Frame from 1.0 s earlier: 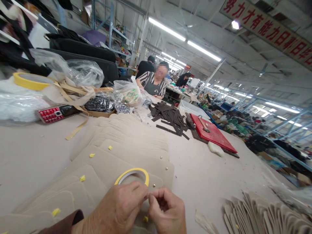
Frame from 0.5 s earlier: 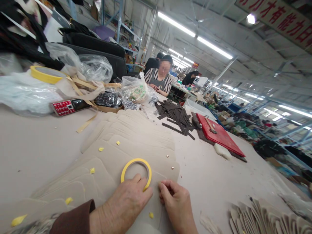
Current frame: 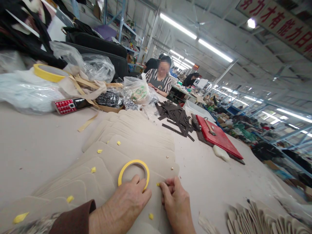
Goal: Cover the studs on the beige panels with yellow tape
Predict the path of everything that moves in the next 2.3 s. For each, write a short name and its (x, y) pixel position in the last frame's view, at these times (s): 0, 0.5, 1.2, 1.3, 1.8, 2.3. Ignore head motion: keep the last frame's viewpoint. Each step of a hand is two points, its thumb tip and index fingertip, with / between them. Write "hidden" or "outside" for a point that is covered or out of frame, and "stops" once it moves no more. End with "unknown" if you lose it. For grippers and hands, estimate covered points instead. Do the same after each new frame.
thin yellow tape roll: (134, 177) (138, 174) (142, 181) (140, 181) (144, 181) (140, 175)
small yellow tape piece: (158, 185) (158, 191) (158, 207) stops
small yellow tape piece: hidden hidden (155, 193) (155, 193) (172, 194) (165, 198)
beige fabric panel: (139, 198) (139, 198) (138, 220) stops
left hand: (138, 194)/(144, 199) (139, 193)/(146, 200) (147, 195)/(155, 202) (146, 194)/(152, 204) (148, 196)/(151, 207) (139, 191)/(146, 198)
right hand: (162, 183)/(164, 187) (156, 190)/(153, 198) (163, 196)/(156, 201) (165, 197)/(156, 201) (169, 189)/(170, 196) (164, 198)/(163, 206)

